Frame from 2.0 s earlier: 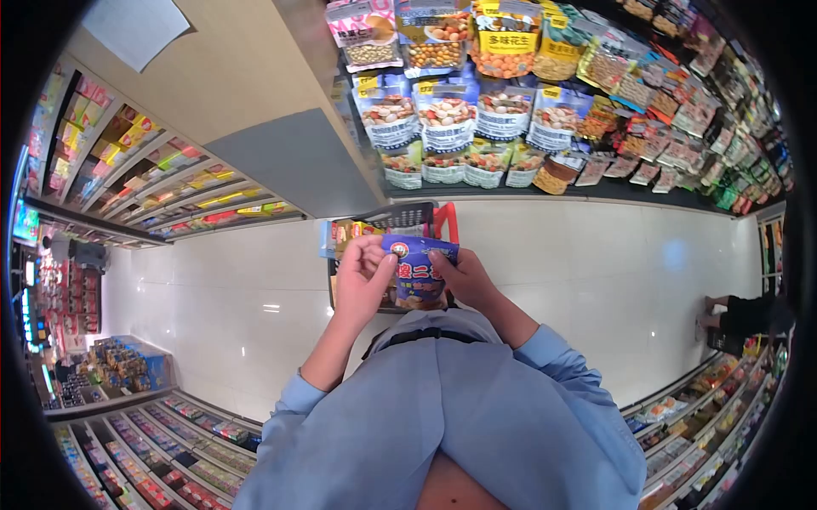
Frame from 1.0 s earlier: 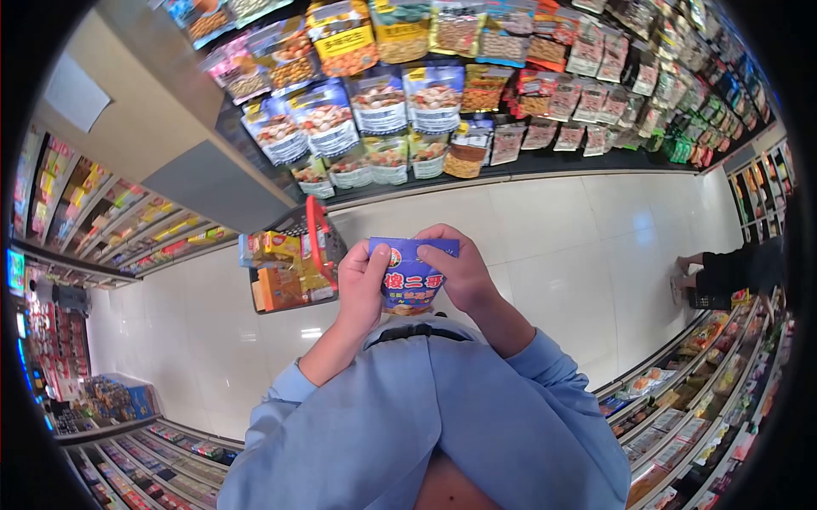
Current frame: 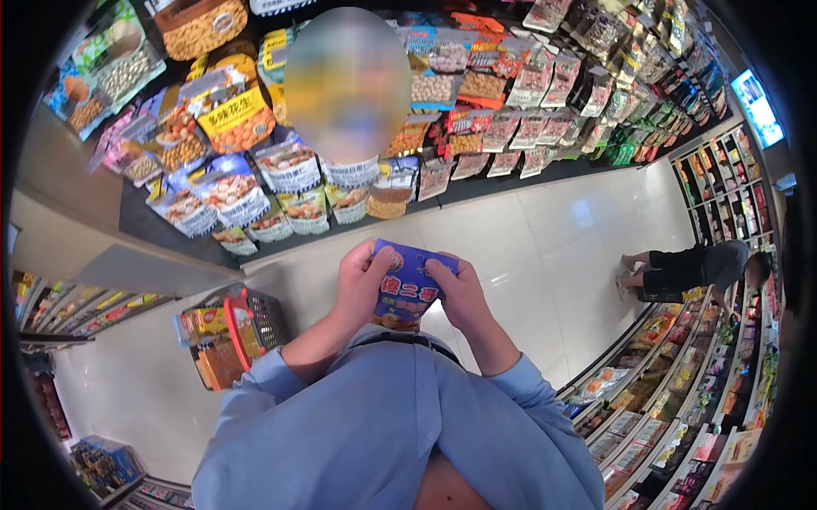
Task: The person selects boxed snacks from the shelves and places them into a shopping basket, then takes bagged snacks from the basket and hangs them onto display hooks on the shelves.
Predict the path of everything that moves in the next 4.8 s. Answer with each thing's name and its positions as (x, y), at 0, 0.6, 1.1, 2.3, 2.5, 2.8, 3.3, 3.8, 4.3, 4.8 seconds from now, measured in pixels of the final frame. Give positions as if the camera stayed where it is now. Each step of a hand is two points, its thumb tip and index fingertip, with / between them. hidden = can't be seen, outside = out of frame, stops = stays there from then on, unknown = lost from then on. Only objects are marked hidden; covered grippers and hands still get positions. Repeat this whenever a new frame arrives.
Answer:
blue-purple snack bag: (407, 284) (412, 179) (513, 28) outside stops
left hand: (388, 251)/(394, 259) (399, 132)/(407, 139) outside outside (529, 2)/outside (446, 140)/(439, 130) (347, 300)/(337, 301) (246, 322)/(221, 320) (229, 315)/(233, 323) (254, 324)/(257, 329)
right hand: (427, 264)/(419, 265) (434, 154)/(427, 150) outside outside outside (497, 106)/(507, 114) (503, 220)/(511, 223) (384, 252)/(397, 251) (269, 269)/(270, 267) (224, 307)/(223, 305)

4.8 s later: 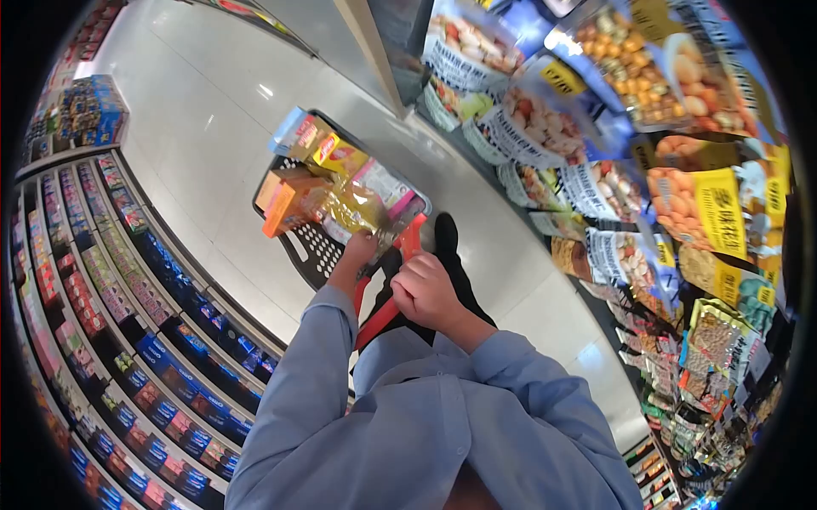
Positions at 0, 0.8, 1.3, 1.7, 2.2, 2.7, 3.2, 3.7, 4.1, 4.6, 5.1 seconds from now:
pink snack bag: (391, 190) (385, 222) (374, 312) (494, 463) (601, 500) (625, 488) (688, 454) (716, 462) hidden hidden hidden
left hand: (378, 235)/(372, 234) (375, 205)/(380, 204) (334, 353)/(354, 327) (469, 485)/(493, 466) (601, 509)/(615, 502) (647, 482)/(640, 482) (706, 443)/(698, 445) unknown
right hand: (399, 286)/(403, 287) (399, 283)/(400, 279) (426, 364)/(472, 326) (501, 470)/(517, 463) (611, 505)/(612, 496) (639, 492)/(641, 486) (699, 454)/(700, 451) (723, 465)/(725, 460) unknown

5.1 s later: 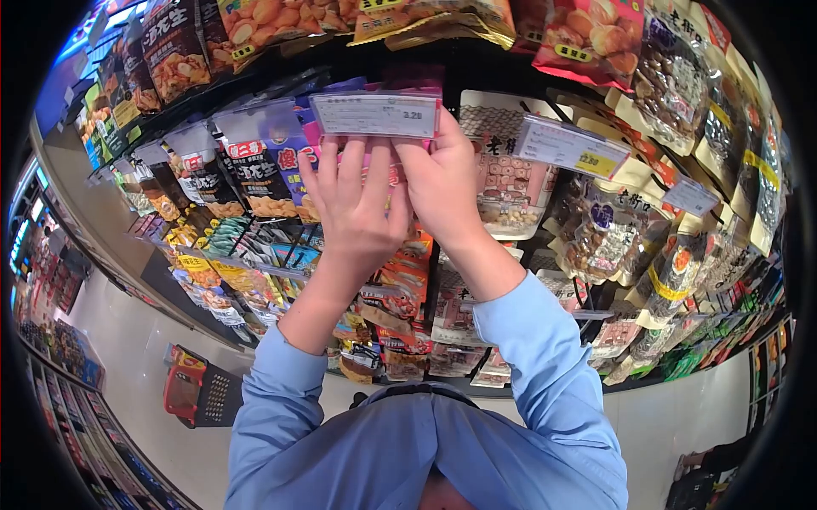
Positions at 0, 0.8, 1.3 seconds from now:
left hand: (396, 185)/(383, 140) (404, 185)/(391, 136) (382, 255)/(383, 216)
right hand: (396, 128)/(393, 115) (401, 121)/(401, 103) (432, 206)/(452, 169)

